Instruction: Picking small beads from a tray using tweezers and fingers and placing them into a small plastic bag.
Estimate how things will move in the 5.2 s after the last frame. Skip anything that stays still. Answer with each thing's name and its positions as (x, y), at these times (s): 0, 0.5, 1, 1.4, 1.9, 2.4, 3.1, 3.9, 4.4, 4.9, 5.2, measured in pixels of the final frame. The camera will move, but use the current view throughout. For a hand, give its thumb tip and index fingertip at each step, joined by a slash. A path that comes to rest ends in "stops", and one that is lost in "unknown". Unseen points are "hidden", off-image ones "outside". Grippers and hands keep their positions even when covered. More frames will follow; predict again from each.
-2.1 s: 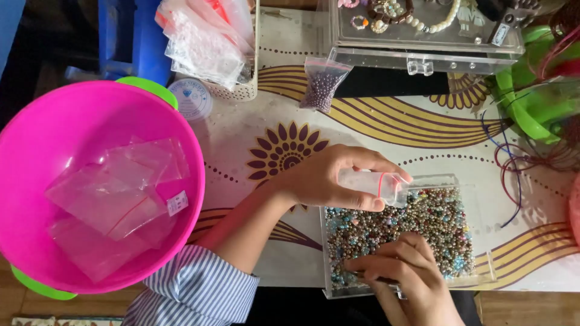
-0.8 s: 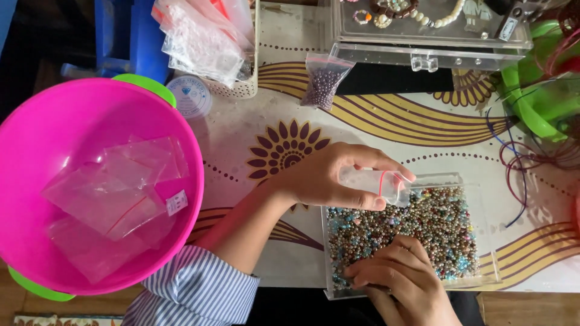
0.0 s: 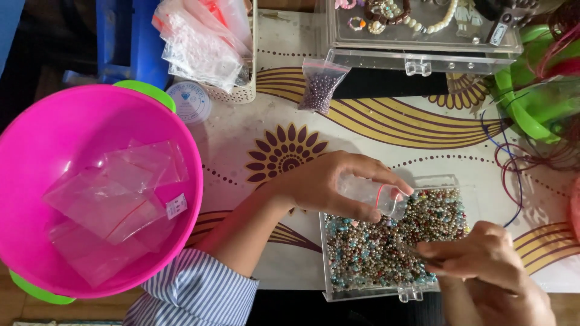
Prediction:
metal tweezers: (433, 262) (383, 282) (373, 282) (375, 282) (376, 288) (459, 238) (367, 288) (464, 250) (390, 285) (389, 285) (447, 264)
right hand: (431, 264)/(437, 267) (373, 271)/(372, 271) (358, 269)/(350, 270) (363, 273)/(358, 277) (365, 278)/(359, 283) (442, 233)/(469, 245) (362, 276)/(355, 280) (449, 240)/(478, 255) (380, 281)/(379, 279) (380, 281)/(378, 278) (465, 303)/(457, 274)

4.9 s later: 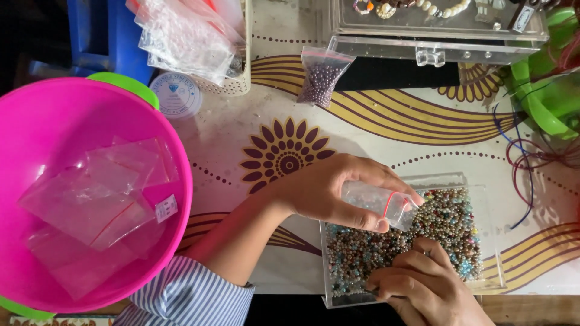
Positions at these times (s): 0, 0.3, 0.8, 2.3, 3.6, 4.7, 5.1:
metal tweezers: (391, 295) (456, 279) (413, 295) (460, 272) (443, 276) (381, 292) (451, 242)
right hand: (382, 291)/(380, 288) (476, 323)/(467, 290) (406, 295)/(401, 291) (462, 282)/(471, 291) (446, 285)/(449, 281) (378, 290)/(370, 290) (446, 234)/(459, 249)

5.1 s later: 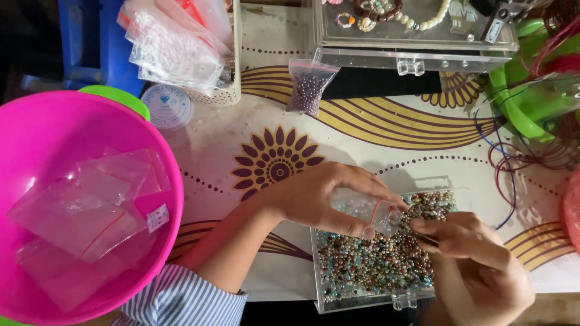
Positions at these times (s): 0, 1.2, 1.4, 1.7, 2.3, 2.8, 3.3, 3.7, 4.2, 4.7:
metal tweezers: (435, 243) (367, 301) (439, 270) (409, 296) hidden hidden (446, 245) hidden hidden hidden
left hand: (370, 237)/(402, 204) (366, 235)/(398, 208) (369, 240)/(403, 212) (367, 229)/(401, 202) (367, 231)/(399, 202) (366, 229)/(400, 204) (373, 236)/(405, 208) (366, 228)/(401, 204) stops
right hand: (430, 236)/(442, 249) (372, 308)/(364, 305) (436, 281)/(459, 280) (417, 315)/(415, 308) (344, 304)/(339, 299) (354, 314)/(346, 307) (432, 237)/(459, 254) (410, 299)/(405, 293) (339, 299)/(339, 293) (350, 307)/(345, 300)

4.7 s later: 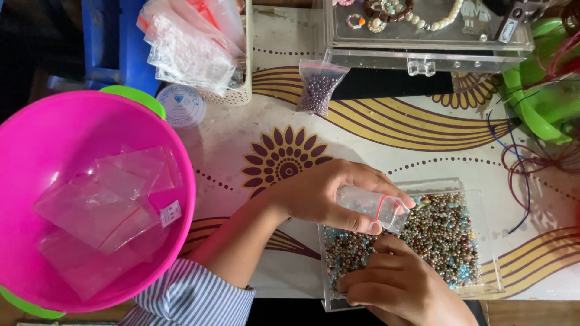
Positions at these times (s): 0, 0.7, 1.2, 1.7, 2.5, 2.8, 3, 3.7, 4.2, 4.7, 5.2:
metal tweezers: hidden (374, 285) (368, 284) (426, 273) (382, 287) (375, 295) (377, 280) (374, 278) (444, 264) (375, 278) (433, 254)
right hand: (356, 305)/(351, 299) (385, 288)/(371, 289) (376, 285)/(366, 286) (424, 279)/(422, 283) (399, 288)/(387, 292) (383, 294)/(372, 296) (366, 284)/(363, 275) (366, 277)/(361, 271) (433, 259)/(456, 273) (363, 279)/(363, 275) (442, 249)/(443, 268)

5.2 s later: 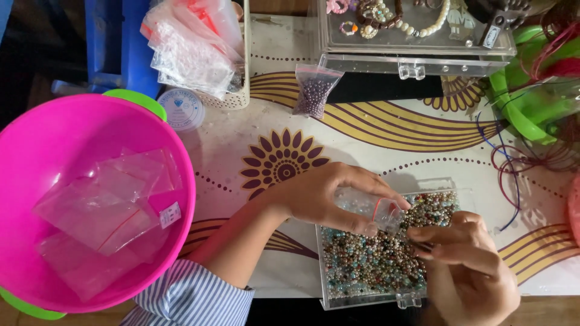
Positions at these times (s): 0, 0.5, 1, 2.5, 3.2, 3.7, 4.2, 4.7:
metal tweezers: (428, 247) (374, 285) (376, 283) (374, 273) (382, 268) (420, 264) (361, 274) (438, 250)
right hand: (436, 243)/(437, 260) (377, 288)/(371, 288) (378, 283)/(375, 283) (369, 270)/(364, 270) (382, 266)/(380, 271) (411, 266)/(427, 270) (357, 272)/(351, 272) (429, 238)/(446, 255)

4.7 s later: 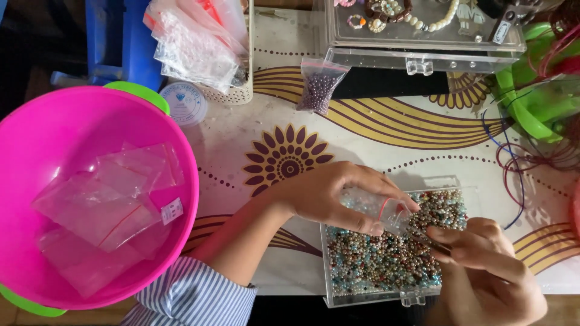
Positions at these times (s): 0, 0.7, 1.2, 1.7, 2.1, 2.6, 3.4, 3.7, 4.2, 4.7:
small clear zip bag with red seal: (375, 208) (375, 202) (376, 207) (376, 198) (376, 200) (377, 207) (375, 201) (376, 208) (375, 194) (376, 194)
metal tweezers: (444, 249) (362, 270) (442, 250) (385, 257) (371, 257) (463, 259) (387, 266) (440, 239) (378, 276) (361, 257)
left hand: (379, 233)/(413, 210) (381, 224)/(412, 200) (379, 229)/(413, 206) (382, 218)/(412, 194) (384, 220)/(411, 198) (381, 228)/(413, 205) (381, 223)/(410, 199) (383, 233)/(415, 208) (380, 211)/(412, 189) (380, 219)/(412, 180)
right hand: (435, 237)/(453, 255) (358, 267)/(353, 266) (430, 243)/(451, 258) (374, 258)/(376, 255) (365, 256)/(363, 255) (451, 259)/(477, 263) (388, 263)/(387, 269) (447, 236)/(453, 249) (366, 277)/(361, 272) (355, 252)/(351, 250)

